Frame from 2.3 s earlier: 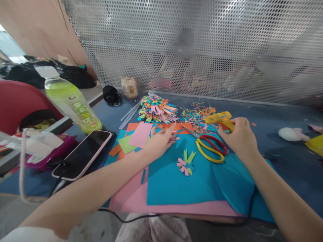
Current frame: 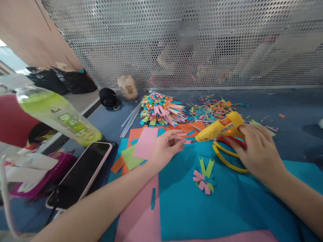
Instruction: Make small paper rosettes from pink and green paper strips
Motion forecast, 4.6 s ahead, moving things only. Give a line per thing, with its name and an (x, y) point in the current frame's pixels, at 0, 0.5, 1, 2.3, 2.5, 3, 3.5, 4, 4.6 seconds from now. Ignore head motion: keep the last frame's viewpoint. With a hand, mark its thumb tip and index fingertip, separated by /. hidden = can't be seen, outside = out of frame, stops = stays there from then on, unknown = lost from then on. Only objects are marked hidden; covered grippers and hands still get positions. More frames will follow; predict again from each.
yellow hot glue gun: (225, 128) (225, 127) (227, 126) (231, 121) (245, 114) (249, 127) (264, 133) stops
paper rosette with green tails: (204, 178) (204, 178) (204, 178) (204, 178) (204, 178) (204, 178) (204, 178) (202, 155) (217, 143)
left hand: (188, 141)/(184, 133) (187, 141)/(184, 134) (188, 142)/(185, 134) (190, 144)/(187, 135) (190, 144)/(187, 135) (190, 145)/(188, 140) (188, 141)/(185, 138) stops
right hand: (228, 138)/(234, 124) (228, 137)/(236, 124) (229, 138)/(237, 123) (230, 135)/(241, 120) (241, 127)/(252, 118) (240, 127)/(258, 124) (214, 206)/(199, 172) (215, 161)/(207, 159) (226, 136)/(223, 140)

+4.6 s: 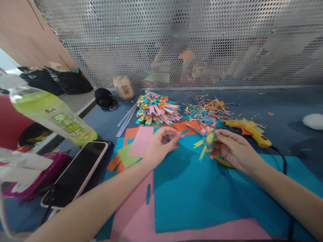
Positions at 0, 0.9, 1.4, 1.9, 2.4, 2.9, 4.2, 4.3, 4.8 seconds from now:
paper rosette with green tails: (208, 140) (201, 145) (201, 156) (200, 166) (201, 167) (199, 165) (192, 149) (193, 149) (195, 155)
short pink paper strip: (181, 136) (182, 135) (195, 148) (200, 160) (206, 171) (207, 154) (214, 145) (216, 146) (216, 151)
left hand: (181, 137)/(178, 135) (179, 136)/(175, 132) (197, 158)/(194, 148) (194, 156)/(199, 154) (201, 167)/(202, 149) (200, 166)/(195, 153) (190, 152)/(191, 150) (188, 152)/(191, 150) (195, 158)/(194, 154)
right hand: (216, 133)/(213, 137) (206, 142)/(207, 140) (204, 150)/(200, 148) (206, 152)/(199, 154) (203, 167)/(202, 166) (207, 152)/(207, 156) (218, 143)/(221, 142) (221, 147)/(222, 145) (216, 152)/(215, 151)

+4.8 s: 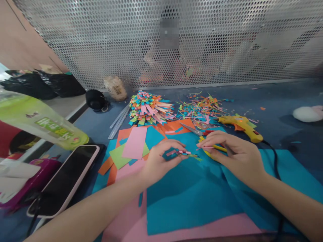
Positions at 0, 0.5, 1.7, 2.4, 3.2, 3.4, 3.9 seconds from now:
paper rosette with green tails: (185, 153) (189, 155) (191, 157) (191, 157) (183, 153) (190, 154) (195, 159)
short pink paper strip: (206, 148) (200, 146) (200, 150) (200, 150) (200, 155) (203, 164) (208, 171)
left hand: (186, 156)/(185, 152) (188, 158)/(185, 152) (188, 159)/(186, 154) (188, 158)/(186, 154) (185, 156)/(187, 153) (183, 157)/(189, 157) (187, 163)/(193, 163)
right hand: (206, 149)/(205, 148) (203, 147)/(203, 147) (201, 151)/(201, 151) (201, 151)/(200, 151) (207, 153)/(201, 147) (206, 171)/(202, 150) (205, 166)/(205, 163)

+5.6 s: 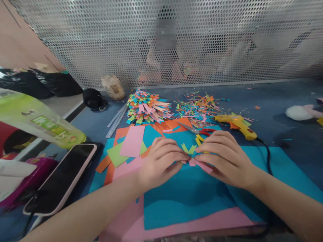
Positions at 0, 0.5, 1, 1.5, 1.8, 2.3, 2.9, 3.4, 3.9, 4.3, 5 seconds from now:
paper rosette with green tails: (190, 157) (190, 157) (191, 157) (188, 154) (187, 153) (187, 153) (187, 153) (186, 152) (187, 153) (185, 153) (185, 149)
short pink paper strip: (204, 167) (204, 167) (204, 167) (200, 159) (197, 146) (196, 146) (196, 145) (196, 145) (197, 149) (201, 153) (195, 163)
left hand: (182, 161)/(187, 160) (182, 161)/(187, 159) (183, 160)/(187, 160) (183, 157)/(186, 154) (183, 154)/(180, 144) (182, 153)/(177, 142) (182, 152)/(176, 142) (181, 152)/(175, 142) (182, 154)/(178, 145) (173, 146)/(174, 138) (180, 147)/(175, 136)
right hand: (200, 161)/(198, 161) (201, 162)/(199, 163) (198, 161)/(198, 160) (197, 160)/(197, 156) (201, 146)/(200, 147) (200, 145)/(199, 147) (201, 146)/(199, 148) (201, 147)/(198, 148) (197, 149)/(196, 150) (202, 154)/(201, 157) (204, 162)/(194, 163)

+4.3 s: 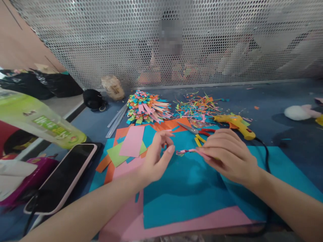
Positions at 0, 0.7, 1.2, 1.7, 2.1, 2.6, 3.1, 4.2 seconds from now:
yellow hot glue gun: (235, 124) (235, 124) (235, 124) (230, 121) (222, 101) (207, 112) (200, 117) (200, 118)
paper rosette with green tails: (185, 153) (184, 149) (175, 139) (172, 138) (170, 138) (168, 137) stops
short pink paper strip: (200, 153) (194, 162) (185, 147) (182, 145) (179, 145) (178, 143) stops
left hand: (172, 145)/(174, 138) (179, 147)/(175, 136) (172, 137)/(167, 133) (169, 137)/(164, 133) (167, 136)/(163, 133) (165, 134)/(161, 133) stops
right hand: (201, 153)/(200, 156) (203, 161)/(194, 162) (203, 135)/(202, 127) (223, 127)/(239, 128) (222, 116)/(240, 101) (211, 128)/(227, 104) (210, 130)/(219, 109) (210, 129)/(218, 110)

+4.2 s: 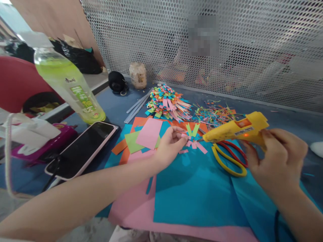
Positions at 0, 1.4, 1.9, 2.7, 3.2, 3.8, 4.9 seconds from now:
yellow hot glue gun: (242, 130) (243, 130) (243, 132) (245, 131) (245, 131) (244, 131) (243, 138)
right hand: (239, 143)/(265, 127) (240, 143)/(263, 128) (242, 143)/(258, 133) (245, 142)/(258, 134) unknown

